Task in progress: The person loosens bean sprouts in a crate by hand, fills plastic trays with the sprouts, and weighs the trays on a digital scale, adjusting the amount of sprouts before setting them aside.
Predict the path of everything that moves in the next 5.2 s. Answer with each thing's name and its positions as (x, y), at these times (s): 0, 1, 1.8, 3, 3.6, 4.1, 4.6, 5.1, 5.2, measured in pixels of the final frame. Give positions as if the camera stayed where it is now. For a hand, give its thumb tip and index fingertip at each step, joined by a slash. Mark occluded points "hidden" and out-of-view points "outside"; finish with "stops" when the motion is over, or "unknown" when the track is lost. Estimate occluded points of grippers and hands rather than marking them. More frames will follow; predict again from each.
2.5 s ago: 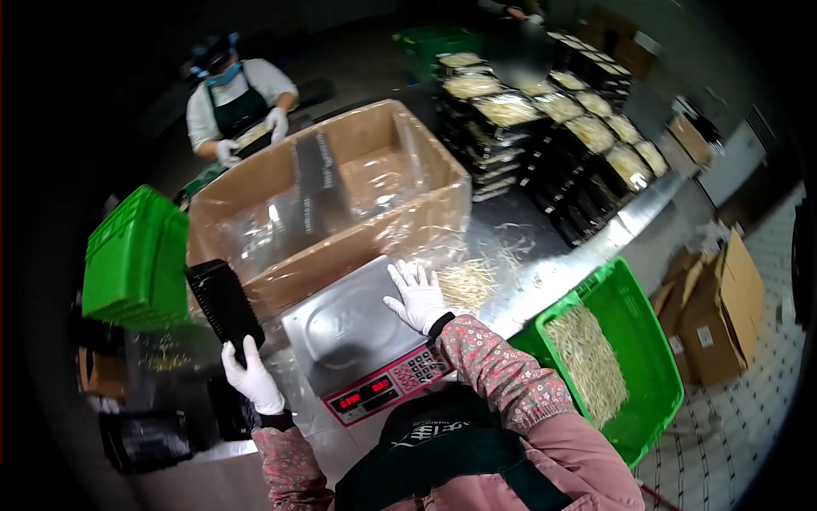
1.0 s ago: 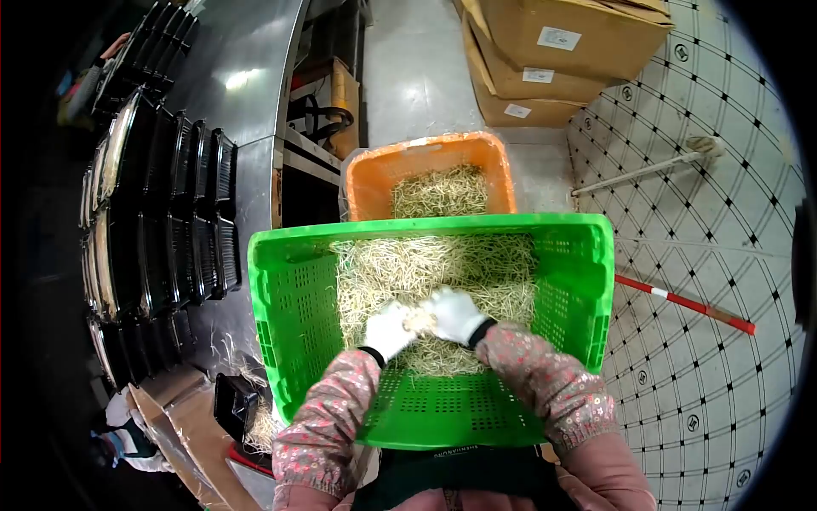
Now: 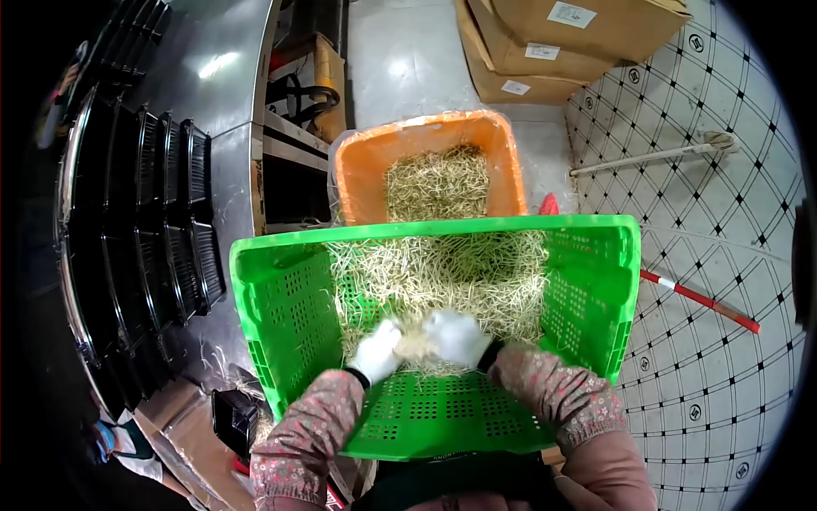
black plastic tray: (235, 422) (235, 422) (235, 422) (235, 422) (235, 422) (233, 418) (209, 493) (264, 506) (268, 506)
handful of bean sprouts: hidden hidden (443, 304) (423, 304) (432, 282) (434, 296) (249, 414) (267, 490) (274, 485)
left hand: (399, 342)/(395, 331) (401, 356)/(389, 335) (432, 326)/(436, 274) (406, 322)/(410, 318) (263, 448)/(246, 426) (230, 451)/(233, 441) outside outside outside
right hand: (428, 341)/(427, 321) (443, 327)/(431, 314) (465, 324)/(453, 265) (431, 344)/(438, 289) (447, 301)/(442, 256) (439, 328)/(438, 289) (268, 474)/(226, 454) outside outside

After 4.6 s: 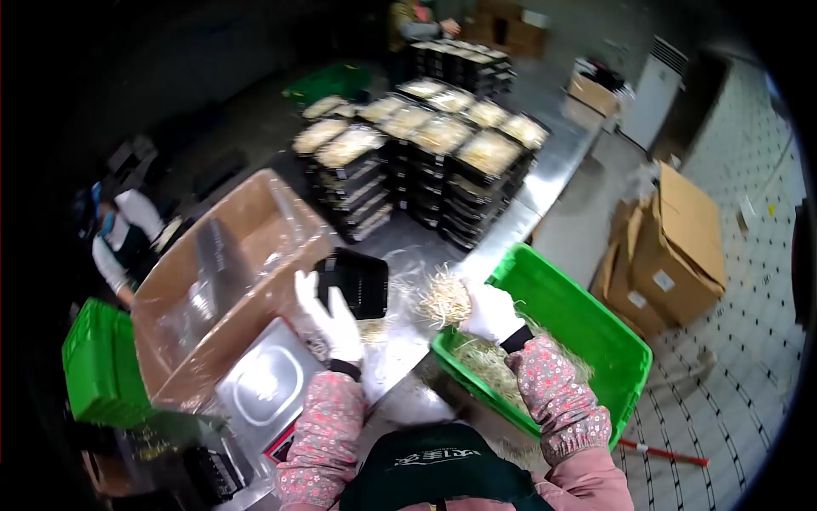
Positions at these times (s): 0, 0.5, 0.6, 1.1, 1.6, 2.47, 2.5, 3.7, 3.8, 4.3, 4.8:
black plastic tray: (351, 284) (281, 364) (280, 370) (272, 375) stops
handful of bean sprouts: (443, 299) (276, 368) stops
left hand: (333, 293)/(310, 276) (262, 382)/(246, 370) (260, 388)/(231, 376) (264, 382)/(247, 365) (229, 397)/(220, 376) (244, 399)/(230, 388) (245, 397)/(229, 385) (271, 371)/(255, 359) (270, 377)/(243, 361) (284, 372)/(269, 364) (261, 377)/(237, 362)
right hand: (462, 321)/(467, 283) (271, 373)/(251, 358) (273, 383)/(255, 368) (301, 365)/(282, 343) (328, 297)/(330, 296) (255, 374)/(237, 357) (259, 378)/(241, 361) (306, 321)/(314, 313) (326, 306)/(330, 297) (260, 380)/(264, 350) (257, 274)/(261, 273)

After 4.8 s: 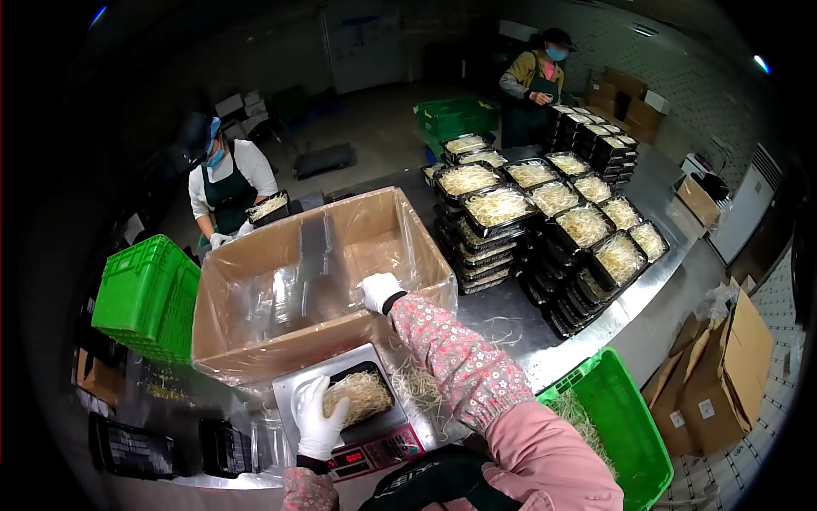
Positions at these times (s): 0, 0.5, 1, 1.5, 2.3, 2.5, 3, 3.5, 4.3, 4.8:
black plastic tray: (354, 396) (354, 396) (349, 398) (351, 401) (342, 416) (375, 405) (480, 336) (501, 300) stops
black plastic tray: hidden hidden hidden hidden hidden hidden hidden hidden (205, 444) (180, 404)
clear plastic lid: hidden (313, 394) (347, 398) (351, 400) (345, 413) (378, 401) (480, 334) (503, 297) stops
handful of bean sprouts: (355, 396) (355, 396) (350, 398) (351, 402) (342, 416) (376, 405) (479, 335) (503, 299) stops
left hand: (345, 403)/(325, 380) (244, 382)/(268, 363) (306, 396)/(302, 388) (314, 406)/(313, 399) (321, 439)/(307, 419) (345, 423)/(336, 417) (431, 371)/(421, 350) (326, 420)/(321, 409) (225, 459)/(221, 460) (200, 429)/(194, 428)
right hand: (365, 295)/(368, 294) (344, 383)/(329, 378) (365, 368)/(368, 357) (369, 377)/(381, 378) (499, 324)/(512, 309) (445, 364)/(440, 346) (498, 329)/(505, 335) (513, 319)/(510, 326) (338, 443)/(326, 418) (315, 401)/(319, 368)

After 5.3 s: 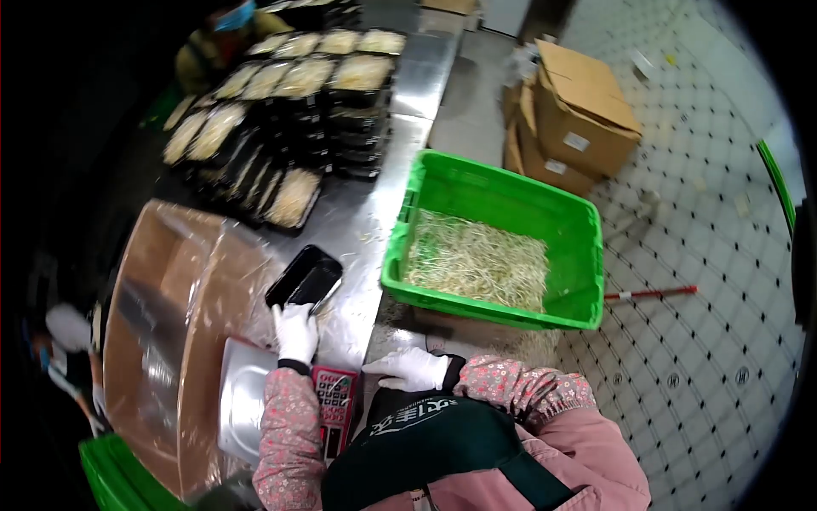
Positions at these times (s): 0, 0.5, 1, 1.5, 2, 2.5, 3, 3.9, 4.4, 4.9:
green perforated plastic crate: (493, 243) (493, 243) (493, 243) (493, 243) (493, 243) (493, 243) (493, 243) (505, 239) (541, 247) (520, 231)
left hand: (314, 317)/(309, 304) (455, 275)/(455, 236) (450, 302)/(447, 273) (461, 257)/(464, 250) (476, 304)/(486, 284) (482, 247)/(486, 242) (454, 298)/(455, 263) (411, 200)/(404, 202) (451, 208)/(449, 215) (440, 177)/(438, 184)
right hand: (385, 384)/(366, 367) (527, 272)/(536, 248) (461, 279)/(454, 265) (511, 250)/(511, 250) (502, 301)/(492, 284) (513, 258)/(522, 241) (485, 277)/(479, 260) (592, 248)/(595, 249) (634, 250)/(631, 255) (609, 248)/(607, 255)

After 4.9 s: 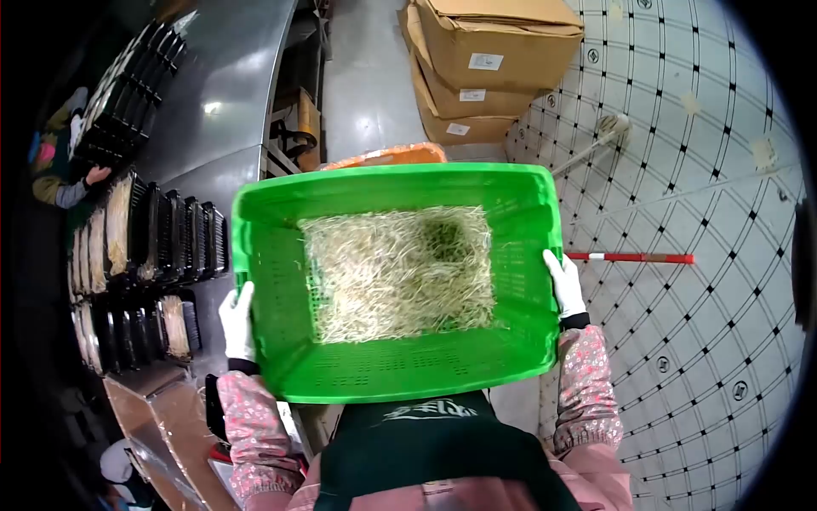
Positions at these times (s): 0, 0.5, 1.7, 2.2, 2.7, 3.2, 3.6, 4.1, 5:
green perforated plastic crate: (398, 280) (395, 274) (425, 291) (425, 277) (420, 279) (421, 278) (410, 280) (412, 280) (448, 279)
left hand: (256, 282)/(263, 284) (259, 270)/(265, 273) (285, 281)/(289, 290) (276, 270)/(286, 278) (283, 261)/(290, 267) (288, 259)/(295, 266) (279, 260)/(282, 264) (280, 262)/(285, 266) (313, 271)/(317, 278)
right hand: (551, 251)/(550, 253) (551, 255)/(549, 258) (575, 270)/(571, 273) (568, 263)/(564, 263) (562, 265)/(558, 272) (567, 258)/(560, 267) (557, 267)/(553, 275) (560, 266)/(555, 274) (591, 262)/(594, 260)

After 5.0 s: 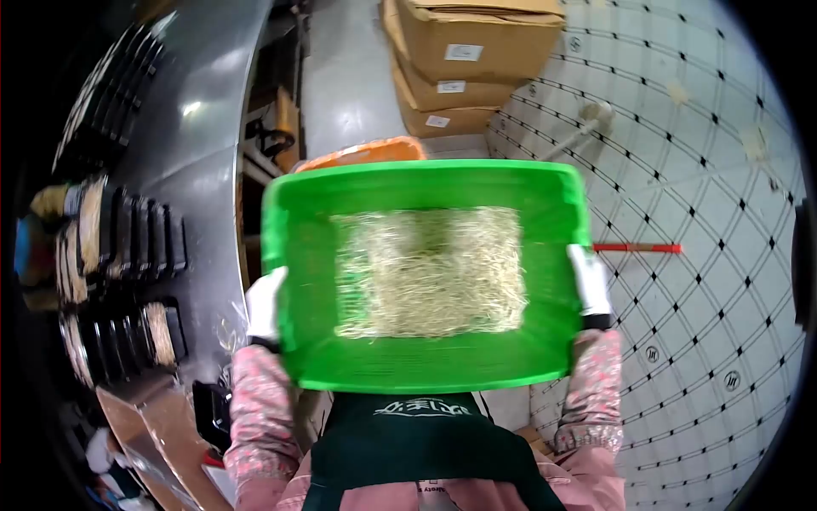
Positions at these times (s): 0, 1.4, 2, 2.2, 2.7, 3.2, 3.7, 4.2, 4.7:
green perforated plastic crate: (428, 275) (376, 280) stops
left hand: (289, 273)/(294, 279) (348, 332)/(334, 293) (365, 320)/(374, 302) (352, 277)/(361, 256) (345, 293)/(351, 278) (351, 319)/(359, 299) (354, 300)/(344, 287) (372, 273)/(360, 271) (378, 332)/(354, 304)
right hand: (574, 254)/(578, 251) (432, 286)/(435, 251) (417, 306)/(404, 300) (415, 263)/(411, 241) (391, 279)/(379, 268) (394, 306)/(374, 288) (392, 285)/(395, 271) (393, 272)/(407, 261) (393, 287)/(397, 251)

